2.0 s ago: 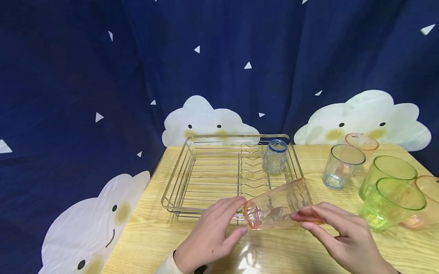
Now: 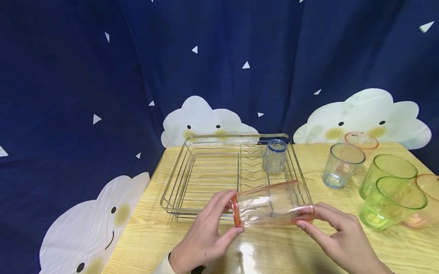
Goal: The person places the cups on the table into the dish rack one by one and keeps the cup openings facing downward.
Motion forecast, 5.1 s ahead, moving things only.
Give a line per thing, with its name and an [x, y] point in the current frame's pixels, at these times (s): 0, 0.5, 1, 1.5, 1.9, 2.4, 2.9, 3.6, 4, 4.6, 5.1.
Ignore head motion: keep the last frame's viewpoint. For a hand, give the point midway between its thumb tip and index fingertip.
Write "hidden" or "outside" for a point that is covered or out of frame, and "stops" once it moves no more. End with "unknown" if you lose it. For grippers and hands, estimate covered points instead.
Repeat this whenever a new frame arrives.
clear pink plastic cup: [271, 206] [267, 206] [266, 203] [262, 205] [251, 192] [226, 178] [216, 175] [213, 165] [213, 162] [213, 159] [211, 157]
left hand: [242, 209] [242, 208] [242, 205] [243, 206] [231, 195] [213, 177] [208, 171] [205, 156] [205, 151] [208, 146] [208, 141]
right hand: [296, 220] [297, 218] [295, 217] [295, 218] [297, 218] [299, 219] [302, 215] [305, 216] [306, 217] [308, 216] [310, 216]

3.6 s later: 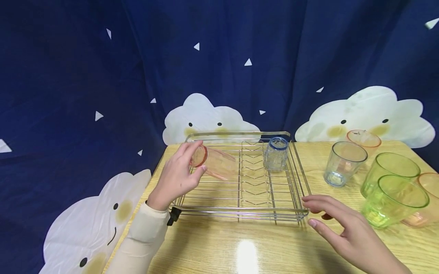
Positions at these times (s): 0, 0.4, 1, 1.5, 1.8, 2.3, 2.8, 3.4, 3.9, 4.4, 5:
clear pink plastic cup: [215, 162] [215, 160] [214, 157] [214, 154] [212, 155] [207, 153] [205, 149] stops
left hand: [206, 154] [206, 148] [209, 144] [210, 139] [209, 139] [206, 137] [205, 134] [204, 134] stops

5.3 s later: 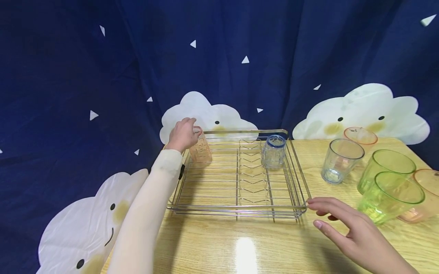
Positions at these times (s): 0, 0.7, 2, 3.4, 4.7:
left hand: [198, 127] [211, 129] [234, 178] [242, 198] [241, 200]
right hand: [312, 215] [311, 215] [310, 216] [324, 206] [385, 184]

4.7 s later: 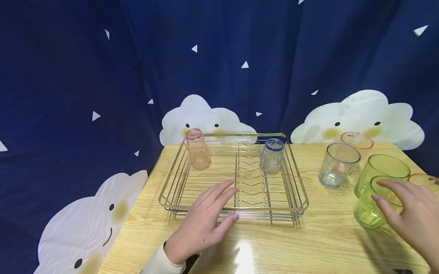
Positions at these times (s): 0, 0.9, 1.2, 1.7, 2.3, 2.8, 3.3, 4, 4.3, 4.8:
right hand: [379, 187] [379, 187] [377, 189] [377, 193] [376, 194] [376, 199] [376, 207] [376, 208] [375, 206] [372, 201]

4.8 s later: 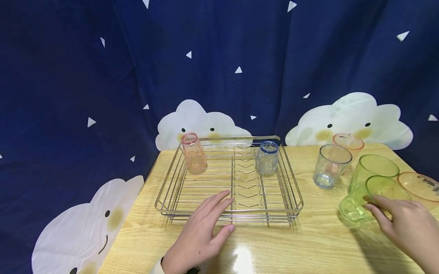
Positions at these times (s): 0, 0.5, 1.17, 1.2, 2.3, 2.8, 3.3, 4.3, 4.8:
clear green plastic cup: [371, 200] [367, 194] [359, 188] [359, 188] [328, 195] [309, 200] [291, 210] [278, 218] [274, 219]
left hand: [236, 212] [235, 213] [235, 214] [236, 214] [241, 214] [243, 216] [249, 220] [255, 226] [250, 224]
right hand: [364, 199] [364, 195] [364, 195] [365, 195] [342, 205] [326, 211] [312, 220] [302, 227] [296, 230]

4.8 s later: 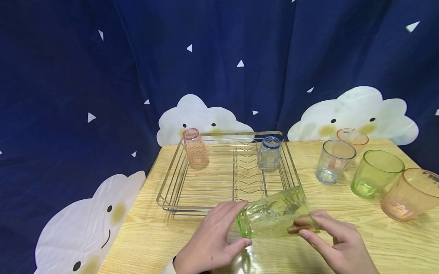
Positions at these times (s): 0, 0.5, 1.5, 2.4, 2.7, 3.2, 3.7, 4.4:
clear green plastic cup: [276, 215] [273, 211] [274, 208] [270, 207] [264, 203] [254, 194] [233, 174] [216, 154]
left hand: [252, 221] [248, 215] [251, 213] [249, 211] [243, 207] [235, 197] [218, 178] [212, 150]

